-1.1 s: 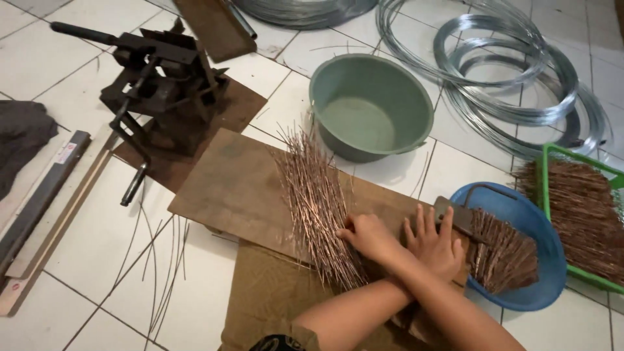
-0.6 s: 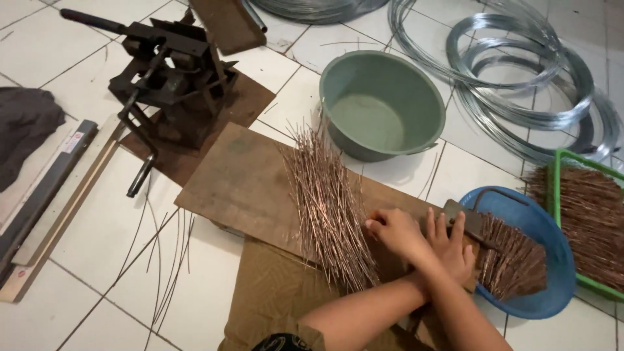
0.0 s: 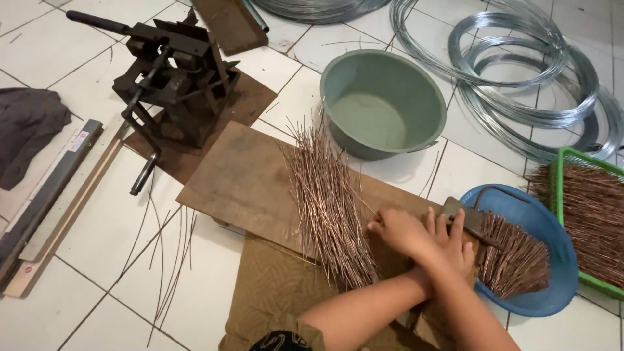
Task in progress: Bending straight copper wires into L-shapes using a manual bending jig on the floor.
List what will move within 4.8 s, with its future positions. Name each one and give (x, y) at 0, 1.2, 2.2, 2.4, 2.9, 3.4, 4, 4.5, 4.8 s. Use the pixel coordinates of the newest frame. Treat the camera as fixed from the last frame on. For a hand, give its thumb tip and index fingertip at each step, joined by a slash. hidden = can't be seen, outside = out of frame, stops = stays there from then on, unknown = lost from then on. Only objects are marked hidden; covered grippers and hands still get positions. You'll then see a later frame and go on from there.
small bunch of copper wires: hidden hidden (533, 222) (533, 220) (509, 210) (509, 194) (510, 214) (546, 173) (535, 162)
left hand: (468, 246)/(460, 211) (469, 248)/(458, 215) (540, 230)/(551, 206) (532, 227)/(554, 220) (518, 220)/(529, 212) (524, 213)/(531, 207) (532, 235)/(542, 231) (553, 192)/(556, 180) (548, 168)/(546, 160)
right hand: (368, 221)/(381, 230) (461, 220)/(460, 238) (505, 250)/(499, 237) (485, 246)/(493, 221) (491, 255)/(473, 245) (487, 251)/(472, 234) (496, 263)/(475, 254) (490, 216)/(496, 214) (496, 192)/(497, 189)

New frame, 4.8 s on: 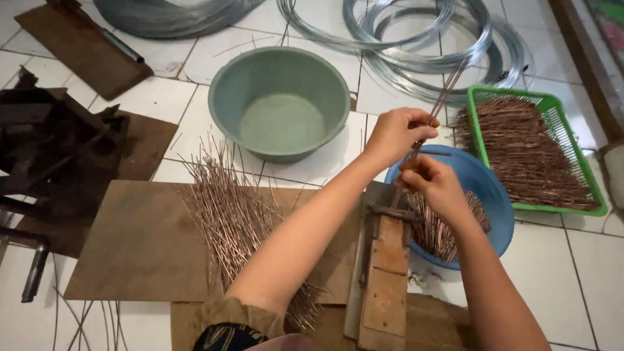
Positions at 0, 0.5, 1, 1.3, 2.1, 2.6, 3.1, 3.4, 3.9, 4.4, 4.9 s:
small bunch of copper wires: (426, 132) (411, 147) (398, 188) (398, 203) (397, 201) (397, 200) (389, 250) (396, 269) (392, 266) (396, 261) (396, 258)
bent metal lever of the bending jig: (421, 151) (421, 151) (421, 151) (421, 151) (415, 153) (416, 149) (476, 178) (470, 277) (457, 188) (446, 108) (420, 154)
left hand: (438, 134)/(436, 125) (422, 141)/(418, 136) (406, 176)/(405, 172) (408, 192)/(405, 190) (395, 240)/(361, 209) (392, 234)/(360, 207) (390, 227)/(361, 208) (398, 233)/(361, 208) (400, 237)/(361, 207) (399, 236)/(402, 207) (397, 232)/(404, 210)
right hand: (401, 173)/(402, 169) (397, 179)/(394, 178) (407, 179)/(403, 179) (401, 163)/(400, 162) (413, 151)/(430, 143) (407, 159)/(428, 142) (524, 216)/(592, 232) outside unknown

